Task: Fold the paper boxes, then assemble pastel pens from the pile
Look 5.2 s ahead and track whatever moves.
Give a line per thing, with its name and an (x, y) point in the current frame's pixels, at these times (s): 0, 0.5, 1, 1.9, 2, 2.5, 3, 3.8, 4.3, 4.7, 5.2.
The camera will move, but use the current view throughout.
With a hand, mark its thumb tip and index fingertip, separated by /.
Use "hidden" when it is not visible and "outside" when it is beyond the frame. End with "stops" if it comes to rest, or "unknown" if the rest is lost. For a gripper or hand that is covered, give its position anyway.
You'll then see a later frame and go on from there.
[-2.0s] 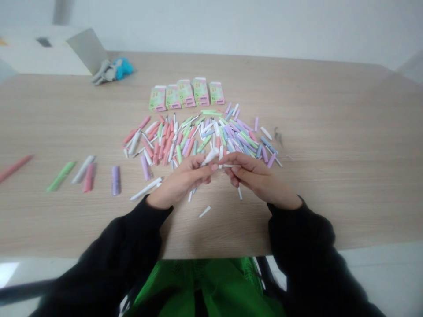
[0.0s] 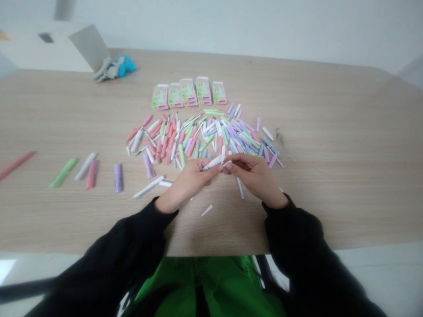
white pen barrel: (213, 163) (230, 157) (224, 154) (217, 153) (224, 145) (205, 153) (189, 143) (27, 159) (72, 156) stops
thin white pen clip: (227, 164) (255, 136) (250, 134) (227, 141) (232, 142) (215, 161) (218, 159) (227, 153) (245, 145) (242, 147) (250, 144)
left hand: (227, 166)/(217, 176) (223, 160)/(223, 175) (218, 156)/(224, 174) (213, 149)/(215, 164) (211, 150)/(213, 154) (204, 154)/(202, 151) (187, 141)/(186, 141) (42, 165)/(30, 167) (54, 156)/(54, 158) (193, 125)/(194, 128) (211, 123)/(211, 126)
right hand: (222, 166)/(222, 165) (255, 137)/(251, 134) (247, 136)/(243, 133) (221, 147)/(220, 145) (226, 146)/(225, 146) (215, 164)/(209, 162) (221, 159)/(214, 156) (229, 149)/(224, 151) (245, 144)/(241, 144) (241, 146)/(238, 147) (249, 141)/(244, 144)

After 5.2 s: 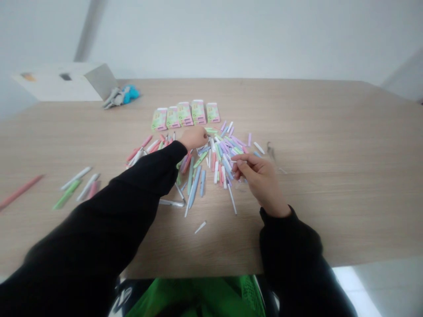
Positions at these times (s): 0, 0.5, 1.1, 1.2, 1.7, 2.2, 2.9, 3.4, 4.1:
thin white pen clip: (237, 161) (240, 159) (238, 160) (239, 159) (252, 154) (253, 154) (251, 155) (242, 157) (220, 171)
white pen barrel: hidden hidden hidden hidden hidden hidden (220, 166) (200, 171) (203, 185)
left hand: (205, 140)/(205, 142) (198, 141)/(199, 142) (202, 142)/(197, 143) (199, 135)/(194, 139) (222, 169)/(224, 172) (221, 181)/(225, 183) (220, 175)/(213, 175) (207, 164)/(198, 169) (206, 190)/(201, 198)
right hand: (235, 159)/(231, 161) (240, 158)/(236, 158) (238, 159)/(233, 160) (240, 158)/(235, 159) (253, 153)/(248, 152) (250, 154)/(245, 154) (249, 155)/(244, 155) (238, 160)/(237, 157) (221, 169)/(221, 169)

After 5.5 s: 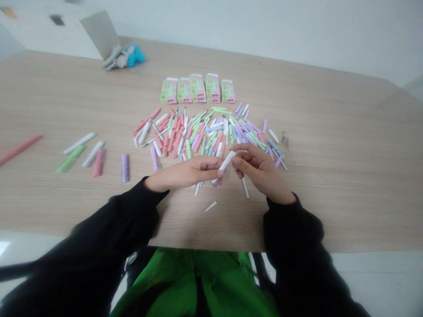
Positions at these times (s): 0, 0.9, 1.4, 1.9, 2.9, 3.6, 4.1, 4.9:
thin white pen clip: (237, 152) (231, 163) (247, 150) (262, 148) (271, 145) (274, 143) (273, 145) (270, 145)
white pen barrel: (225, 165) (214, 151) (187, 131) (197, 143) hidden hidden hidden hidden
white pen barrel: hidden hidden hidden hidden hidden hidden (236, 148) (214, 133)
left hand: (226, 174)/(222, 182) (209, 147)/(205, 143) (183, 134)/(181, 132) (195, 147)/(187, 143) (243, 155)/(242, 153) (241, 146)/(243, 149) (233, 152)/(239, 152) (221, 107)/(219, 129)
right hand: (232, 160)/(232, 153) (229, 161)/(224, 158) (247, 151)/(243, 146) (258, 147)/(259, 149) (267, 148)/(263, 144) (269, 147)/(264, 143) (270, 148)/(264, 144) (266, 148)/(261, 146)

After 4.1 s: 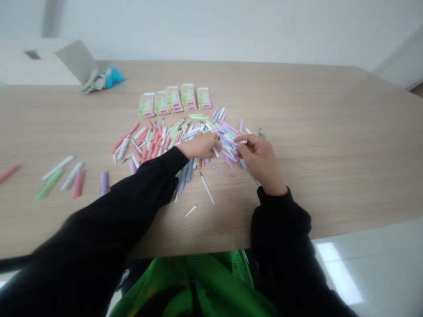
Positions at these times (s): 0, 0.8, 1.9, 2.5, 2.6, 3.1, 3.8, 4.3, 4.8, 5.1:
thin white pen clip: (241, 143) (237, 144) (207, 146) (215, 145) (219, 144) (214, 147) (205, 149) (191, 159) (196, 159) (208, 151)
white pen barrel: (215, 151) (179, 140) (189, 138) (200, 152) (200, 151) (201, 155) (198, 155) (179, 148) (173, 145) (168, 140)
left hand: (212, 154)/(219, 153) (180, 115)/(182, 135) (181, 142)/(178, 147) (193, 152)/(187, 157) (194, 153)/(188, 157) (196, 156)/(197, 160) (193, 154)/(197, 157) (179, 145)/(177, 144) (175, 141)/(172, 141) (168, 134)/(165, 136)
right hand: (239, 146)/(233, 143) (233, 147)/(229, 145) (205, 146)/(202, 145) (211, 143)/(210, 145) (214, 141)/(213, 143) (209, 147)/(204, 143) (201, 150)/(202, 145) (193, 162)/(192, 160) (196, 160)/(196, 158) (207, 151)/(210, 150)

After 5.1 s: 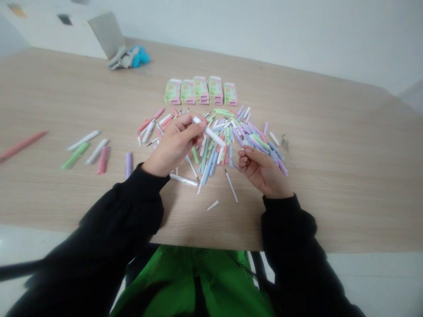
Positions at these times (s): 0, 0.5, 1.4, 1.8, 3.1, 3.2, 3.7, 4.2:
thin white pen clip: (243, 150) (255, 150) hidden hidden hidden hidden hidden hidden
white pen barrel: (210, 132) (212, 131) (211, 121) (109, 87) (98, 137) (105, 137) hidden hidden
green pen barrel: (75, 155) (75, 155) (75, 155) hidden (97, 146) (104, 144) (118, 144) (135, 145)
white pen barrel: (98, 151) (98, 151) (98, 151) hidden (106, 144) (110, 143) hidden hidden
pink pen barrel: (103, 159) (103, 159) (103, 159) (103, 159) (112, 159) (114, 159) (153, 154) hidden
purple pen barrel: (129, 165) (129, 165) (129, 165) (129, 165) (129, 165) (129, 165) (154, 167) hidden
left hand: (211, 126)/(207, 127) (208, 126)/(205, 129) (201, 123)/(199, 123) (102, 105)/(118, 98) (98, 145)/(94, 136) (106, 146)/(105, 136) (146, 139)/(141, 129) (170, 181)/(172, 160)
right hand: (242, 150)/(245, 149) (250, 149)/(249, 149) (308, 160)/(308, 147) (278, 185)/(284, 178) (283, 188)/(280, 185) (283, 188)/(280, 185) (284, 188)/(284, 182) (199, 210)/(203, 183)

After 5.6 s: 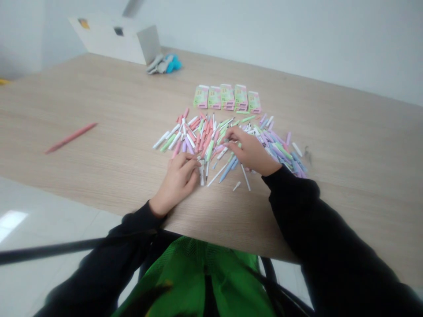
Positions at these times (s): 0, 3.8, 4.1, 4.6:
left hand: (194, 170)/(201, 169) (129, 125)/(131, 124) (155, 139)/(156, 143) (167, 134)/(168, 142)
right hand: (225, 144)/(223, 143) (303, 208)/(294, 204) (297, 208)/(288, 206) (303, 179)/(295, 177)

